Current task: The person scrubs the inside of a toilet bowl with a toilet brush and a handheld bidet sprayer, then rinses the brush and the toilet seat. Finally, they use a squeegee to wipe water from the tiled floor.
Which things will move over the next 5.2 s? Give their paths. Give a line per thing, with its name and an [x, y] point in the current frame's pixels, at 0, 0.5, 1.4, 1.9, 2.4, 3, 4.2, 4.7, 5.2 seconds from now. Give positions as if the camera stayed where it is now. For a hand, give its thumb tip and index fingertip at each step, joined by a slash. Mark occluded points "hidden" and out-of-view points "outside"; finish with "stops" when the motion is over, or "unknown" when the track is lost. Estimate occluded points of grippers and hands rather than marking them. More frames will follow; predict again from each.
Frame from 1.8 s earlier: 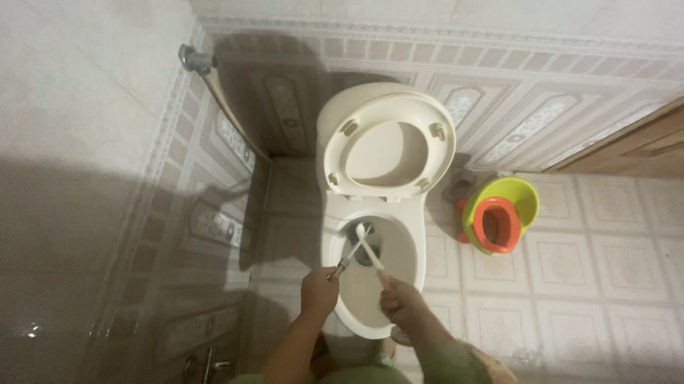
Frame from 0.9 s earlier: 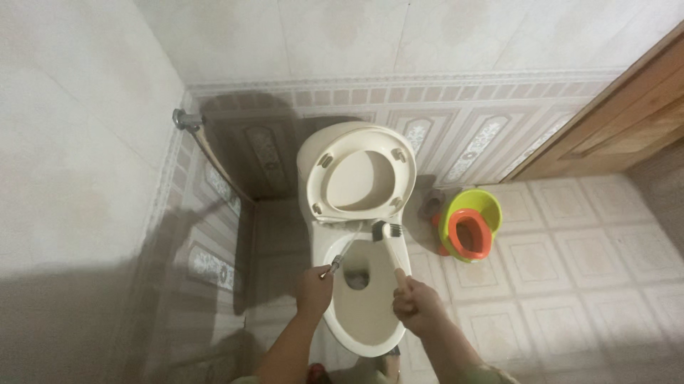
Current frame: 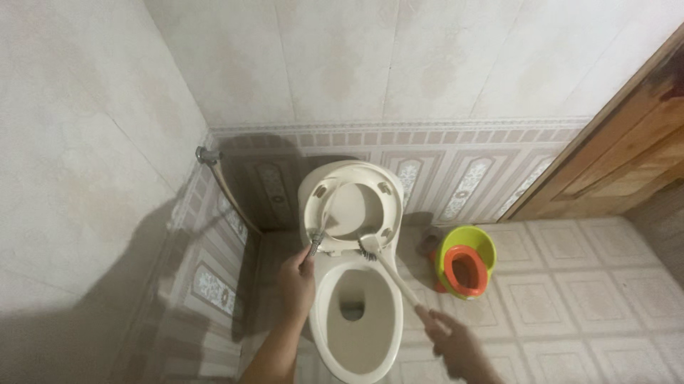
white long-handled toilet brush: [401, 285] [397, 257] [410, 278] [411, 276] [434, 316] outside [409, 338] [392, 310] [375, 272]
chrome handheld bidet sprayer: [314, 246] [322, 235] [336, 195] [335, 200] [353, 258] [351, 334] [337, 326] [313, 298] [311, 262]
cream toilet seat ring: [352, 208] [352, 208] [366, 199] [362, 202] [380, 254] [380, 320] [352, 326] stops
left hand: [311, 257]/[309, 245] [318, 247]/[317, 235] [339, 203]/[331, 177] [338, 203]/[333, 180] [355, 256]/[343, 243] [356, 334]/[348, 339] [337, 327]/[333, 333] [312, 299]/[311, 302] [310, 268]/[312, 261]
right hand: [429, 327]/[433, 316] [422, 253]/[434, 246] [447, 285]/[457, 284] [462, 306]/[472, 295] [489, 351]/[496, 339] outside outside [404, 352]/[407, 358] [384, 315]/[375, 305]

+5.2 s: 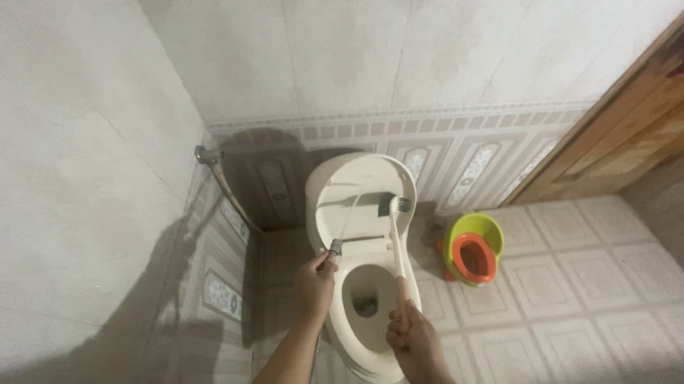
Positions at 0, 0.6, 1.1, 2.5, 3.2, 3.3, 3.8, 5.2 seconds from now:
white long-handled toilet brush: [398, 259] [349, 272] [373, 249] [418, 258] [410, 280] [405, 287] [393, 312] outside
chrome handheld bidet sprayer: [332, 253] [307, 273] [335, 252] [356, 263] [326, 301] [329, 305] [332, 324] outside
left hand: [333, 259]/[332, 252] [307, 279]/[309, 278] [335, 263]/[335, 256] [356, 268]/[354, 263] [329, 300]/[330, 309] [330, 305]/[330, 315] [333, 324]/[331, 328] outside
right hand: [411, 302]/[400, 292] [365, 320]/[354, 317] [403, 307]/[386, 298] [425, 312]/[418, 305] [406, 330]/[410, 301] [403, 325]/[404, 320] [407, 361]/[402, 340] outside

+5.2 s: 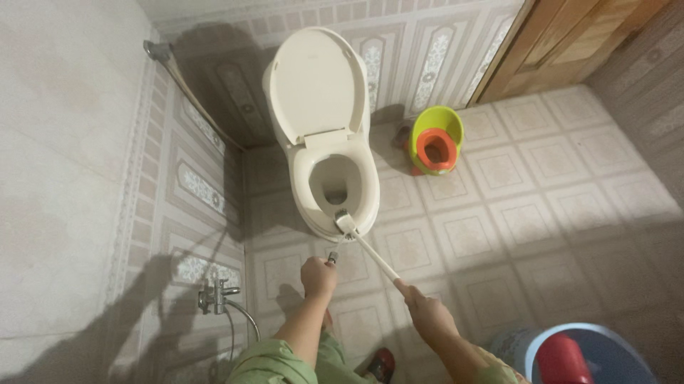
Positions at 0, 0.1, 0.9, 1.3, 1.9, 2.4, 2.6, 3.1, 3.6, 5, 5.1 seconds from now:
white long-handled toilet brush: [375, 256] [388, 252] [386, 180] [380, 122] [351, 40] [345, 45] [343, 53] [346, 48] [349, 140] [342, 177] [335, 181]
chrome handheld bidet sprayer: [331, 259] [332, 254] [309, 170] [297, 141] [289, 131] [289, 144] [292, 145] [286, 174] [279, 195] [284, 189] [284, 188]
left hand: [331, 261]/[330, 267] [331, 257]/[329, 264] [311, 170]/[310, 174] [297, 144]/[296, 144] [290, 132]/[286, 132] [291, 146]/[291, 147] [293, 149]/[293, 150] [287, 175]/[289, 181] [280, 195]/[281, 203] [285, 191]/[287, 196] [285, 190]/[286, 195]
right hand: [414, 307]/[410, 287] [415, 299]/[410, 281] [402, 211]/[400, 214] [402, 169]/[400, 167] [382, 94]/[379, 65] [375, 73]/[376, 78] [373, 86]/[369, 83] [371, 94]/[371, 83] [386, 187]/[380, 170] [354, 203]/[357, 202] [354, 206]/[355, 206]

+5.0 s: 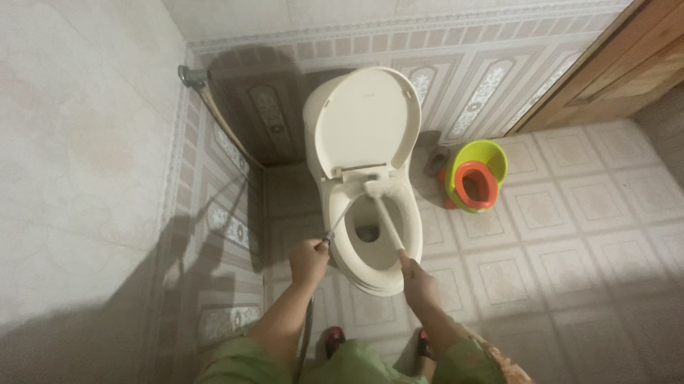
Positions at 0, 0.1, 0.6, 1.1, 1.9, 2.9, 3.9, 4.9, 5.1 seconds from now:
white long-handled toilet brush: [389, 227] [380, 231] [392, 227] [399, 221] [396, 206] [359, 189] [437, 173] [407, 170] [448, 220]
chrome handheld bidet sprayer: [325, 240] [325, 239] [326, 238] [324, 240] [311, 232] [311, 209] [329, 187] [335, 204] [341, 211]
cream toilet lid: [367, 119] [367, 119] [367, 119] [367, 119] [367, 119] [367, 119] [367, 119] [362, 146] [369, 167]
left hand: [326, 243]/[327, 247] [326, 242]/[326, 245] [325, 241]/[325, 242] [324, 244]/[326, 246] [311, 236]/[313, 238] [312, 208]/[308, 204] [330, 196]/[327, 189] [335, 208]/[339, 213] [341, 217]/[343, 219]
right hand: [403, 261]/[403, 257] [402, 265]/[401, 260] [401, 265]/[401, 254] [410, 257]/[412, 253] [401, 235]/[405, 236] [388, 225]/[385, 215] [463, 240]/[463, 225] [436, 246]/[437, 228] [456, 303]/[458, 291]

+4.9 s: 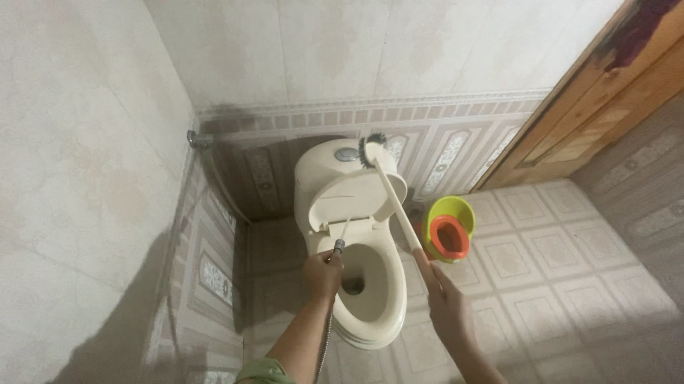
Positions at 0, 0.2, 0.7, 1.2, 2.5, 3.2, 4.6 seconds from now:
white long-handled toilet brush: [401, 217] [439, 261] [395, 303] [422, 322] [377, 305] [395, 223] [397, 164]
chrome handheld bidet sprayer: [337, 250] [343, 256] [348, 296] [351, 334] [328, 303] [334, 234] [332, 205]
cream toilet lid: [356, 198] [362, 217] [364, 270] stops
left hand: [337, 253]/[340, 258] [343, 261]/[344, 264] [347, 302]/[346, 297] [351, 338]/[349, 339] [330, 303]/[328, 303] [335, 239]/[333, 234] [334, 210]/[329, 207]
right hand: [432, 283]/[431, 267] [456, 339]/[456, 329] [443, 377]/[437, 368] [438, 382]/[437, 365] [413, 355]/[410, 341] [408, 259]/[411, 262] [413, 200]/[411, 189]

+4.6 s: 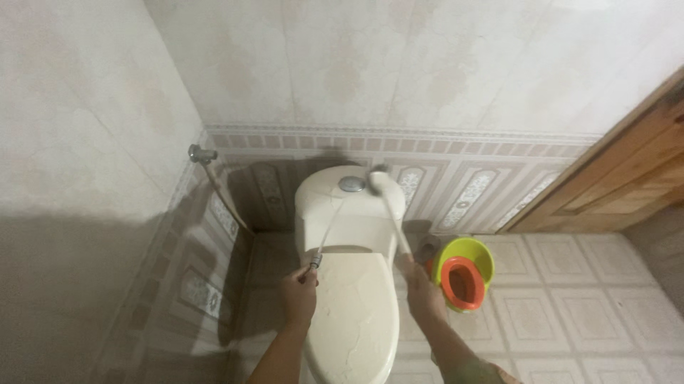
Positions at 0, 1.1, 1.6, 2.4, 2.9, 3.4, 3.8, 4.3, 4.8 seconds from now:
white long-handled toilet brush: [397, 226] [423, 277] [412, 311] [391, 343] [369, 379] outside [286, 347] [257, 235] [217, 222]
chrome handheld bidet sprayer: [314, 263] [313, 274] [303, 287] [281, 311] [272, 383] outside [227, 372] [229, 311] [230, 305]
left hand: [314, 271]/[312, 264] [315, 280]/[314, 273] [300, 293]/[302, 294] [278, 317]/[283, 328] [269, 383]/outside outside [224, 375]/outside [226, 320]/[231, 322] [226, 312]/[230, 311]
right hand: [407, 272]/[409, 258] [443, 346]/[442, 334] [426, 379]/[431, 371] outside outside outside [315, 359]/[321, 345] [265, 211]/[273, 207] [234, 169]/[245, 147]

